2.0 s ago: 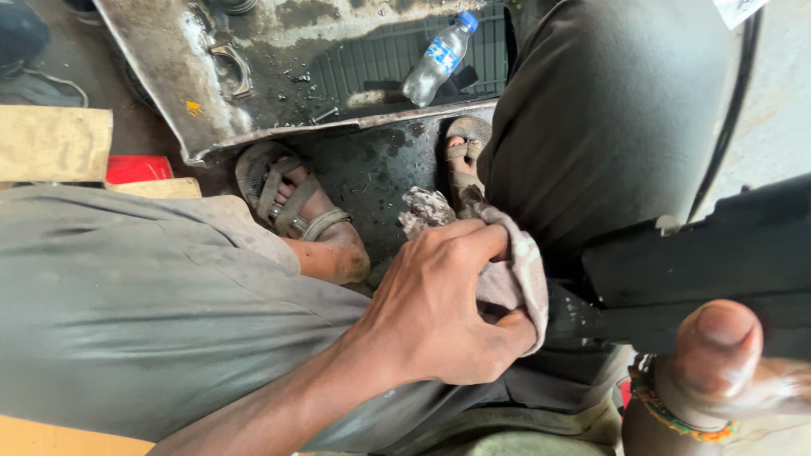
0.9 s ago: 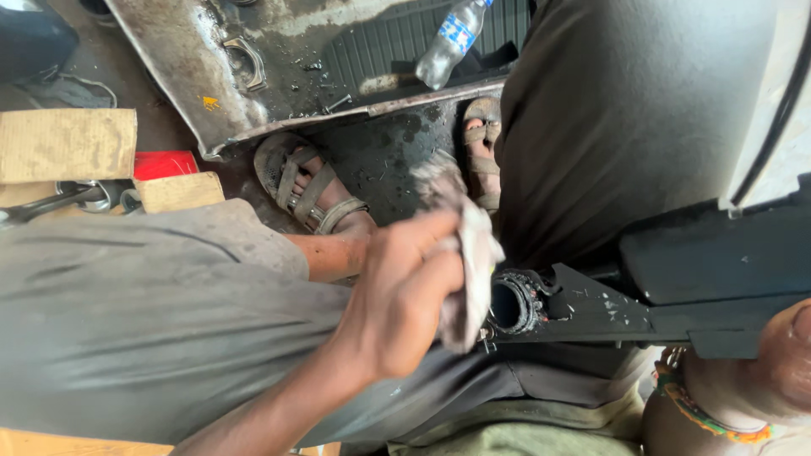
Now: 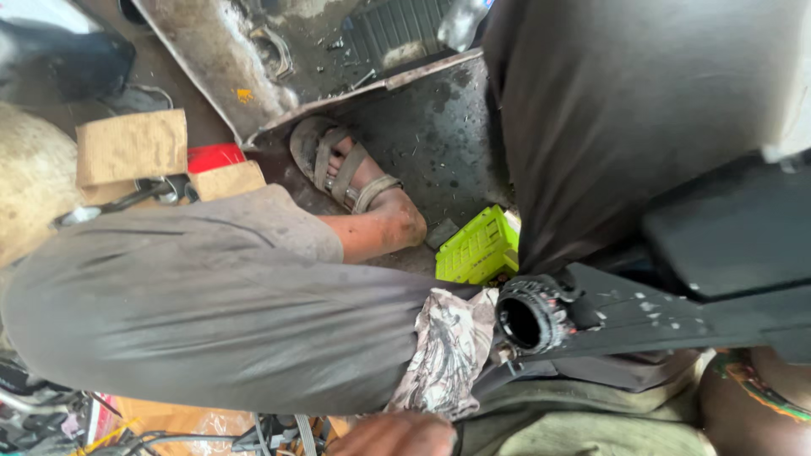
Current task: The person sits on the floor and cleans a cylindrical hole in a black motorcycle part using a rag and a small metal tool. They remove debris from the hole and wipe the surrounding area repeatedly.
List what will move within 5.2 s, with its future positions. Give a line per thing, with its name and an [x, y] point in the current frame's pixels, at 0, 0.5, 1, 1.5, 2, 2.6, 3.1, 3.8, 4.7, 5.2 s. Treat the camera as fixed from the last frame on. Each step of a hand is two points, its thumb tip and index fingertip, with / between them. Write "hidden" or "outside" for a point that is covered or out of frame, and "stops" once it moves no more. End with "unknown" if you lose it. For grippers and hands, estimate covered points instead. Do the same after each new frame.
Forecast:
black plastic TDCi engine part: [697, 272] [699, 248] [721, 228] [713, 222] [700, 230] [695, 230] [670, 218] [697, 207] [737, 171] [751, 163]
black rubber sealing ring: [530, 318] hidden hidden hidden hidden hidden hidden hidden hidden [505, 290]
left hand: [446, 434]/[438, 409] [525, 329]/[527, 273] [524, 286]/[496, 283] [517, 293]/[492, 290] [516, 310]/[501, 291] [520, 327]/[502, 297] [517, 311]/[490, 298] [522, 321]/[493, 304] [511, 302]/[496, 292] [514, 310]/[497, 265]
right hand: [722, 283]/[729, 218] [694, 270]/[706, 205] [647, 276]/[663, 211] [633, 270]/[649, 203] [606, 258]/[658, 134] [586, 249]/[642, 123] [593, 242]/[647, 115] [611, 233]/[643, 134] [695, 172]/[680, 176] [712, 170]/[725, 171]

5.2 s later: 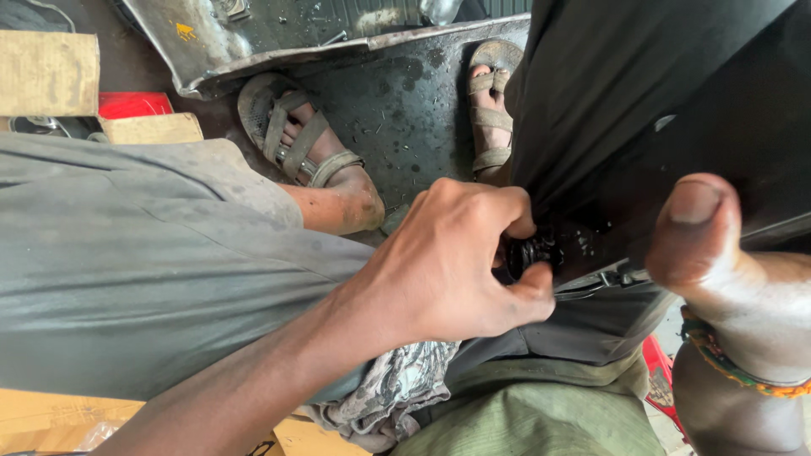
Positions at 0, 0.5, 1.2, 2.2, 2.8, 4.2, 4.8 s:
black plastic TDCi engine part: [722, 158] [728, 145] [731, 168] [715, 186] [730, 190] [718, 176] [741, 201]
black rubber sealing ring: [526, 253] [527, 252] [528, 250] hidden [533, 252] [515, 207] [498, 190]
left hand: [540, 273]/[515, 228] [532, 258]/[520, 229] [544, 276]/[507, 237] [553, 262]/[495, 242] [530, 262]/[519, 227] [509, 239]/[501, 223] [466, 187]/[477, 188]
right hand: [685, 164]/[701, 164] [732, 156]/[760, 161] [704, 170]/[713, 182] [775, 128]/[788, 151] [791, 168]/[778, 186] [804, 160]/[780, 161] outside/[784, 149]

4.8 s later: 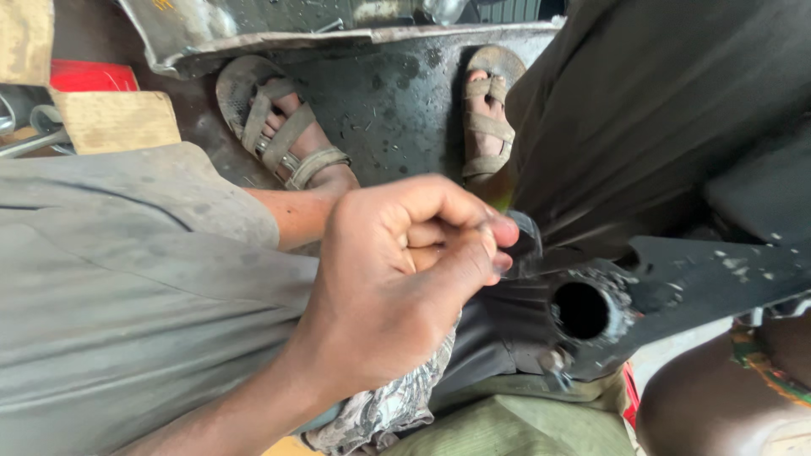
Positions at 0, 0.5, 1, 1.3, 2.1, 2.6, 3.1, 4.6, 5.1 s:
black plastic TDCi engine part: [741, 260] [746, 258] [773, 247] outside [636, 323] outside outside outside outside
black rubber sealing ring: [518, 244] [529, 235] [701, 299] [708, 444] outside outside hidden hidden outside
left hand: [484, 238]/[494, 238] [530, 211]/[547, 201] [654, 274]/[684, 253] [656, 410]/[676, 336] outside/[587, 39] unknown
right hand: outside/[789, 213] outside/[792, 191] outside outside [614, 343]/[591, 316] [761, 282]/outside [650, 83]/[688, 86] [717, 188]/[710, 104] [722, 184]/[725, 155]

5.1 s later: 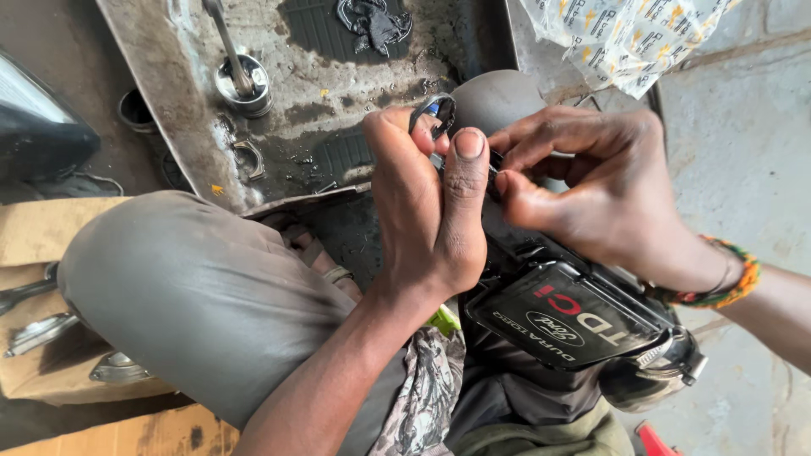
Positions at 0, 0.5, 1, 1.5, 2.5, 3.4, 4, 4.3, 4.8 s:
black plastic TDCi engine part: [570, 304] [583, 299] [587, 297] [587, 295] [583, 296] [574, 303] [577, 303] stops
black rubber sealing ring: [432, 118] [446, 122] [442, 121] [444, 123] [445, 123] [437, 126] [440, 124] [452, 122] [453, 119]
left hand: [471, 137]/[436, 148] [490, 147]/[446, 154] [486, 151]/[441, 157] [492, 151]/[443, 155] [493, 155]/[444, 155] [490, 155]/[439, 151] [492, 160]/[442, 155] [499, 157]/[450, 157] [504, 157]/[450, 156]
right hand: [508, 184]/[503, 172] [540, 195]/[520, 171] [538, 181]/[513, 165] [525, 187]/[516, 165] [524, 203]/[522, 177] [527, 197]/[510, 176] [529, 217]/[510, 184] [504, 200]/[504, 183] [537, 212]/[515, 192]

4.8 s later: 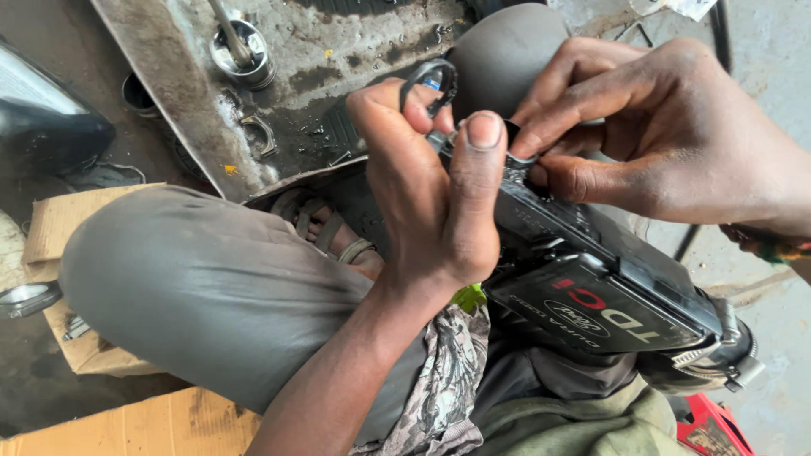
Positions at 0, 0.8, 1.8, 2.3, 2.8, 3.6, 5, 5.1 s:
black plastic TDCi engine part: [596, 289] [516, 309] [607, 239] [546, 174] [445, 144] [512, 150] [607, 212] [605, 210]
black rubber sealing ring: [428, 87] hidden [402, 151] [337, 137] [299, 180] [416, 89] [464, 34] [460, 33]
small knife with pink handle: hidden [614, 169] [583, 120] [599, 45] outside outside [576, 126] [566, 138]
left hand: [489, 127]/[435, 130] [334, 166]/[323, 171] [428, 165]/[388, 170] [364, 144]/[339, 162] [315, 159]/[312, 205] [428, 86]/[419, 104] [487, 37]/[461, 80] [485, 34]/[460, 81]
right hand: [548, 181]/[519, 161] [636, 185]/[638, 177] [587, 122]/[589, 141] [595, 59]/[589, 59] outside outside [635, 169]/[598, 99] [632, 173]/[586, 105]

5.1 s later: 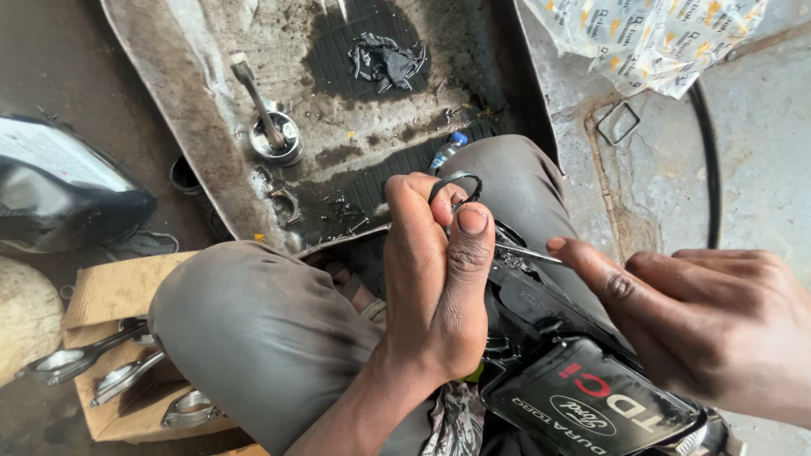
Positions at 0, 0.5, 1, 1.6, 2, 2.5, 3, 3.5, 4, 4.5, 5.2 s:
black plastic TDCi engine part: [583, 370] [582, 363] [589, 359] [563, 344] [573, 340] [573, 341] [577, 338] [573, 340] [562, 333] [555, 332] [567, 344]
black rubber sealing ring: [455, 194] [450, 189] [448, 188] [439, 181] [444, 185] [442, 183] [442, 180] [445, 182] [439, 182] [433, 181] [444, 184]
small knife with pink handle: [551, 258] [568, 257] [566, 243] [536, 203] [546, 203] [536, 203] [539, 198] [542, 193] [533, 198] [513, 215] [542, 214]
left hand: [476, 209]/[454, 222] [468, 203]/[449, 215] [467, 207]/[448, 215] [464, 203]/[440, 211] [468, 210]/[443, 206] [470, 211]/[443, 208] [468, 209]/[443, 209] [470, 213]/[445, 209] [466, 207]/[443, 208] [464, 200]/[440, 208] [460, 197]/[443, 206]
right hand: [612, 293]/[567, 236] [618, 281]/[584, 238] [627, 245]/[578, 214] [561, 215]/[560, 175] [606, 187]/[582, 159] [584, 205]/[564, 163] [645, 213]/[608, 201] [543, 201]/[564, 185] [560, 206]/[572, 171] [560, 200]/[591, 186] [546, 217]/[547, 206]

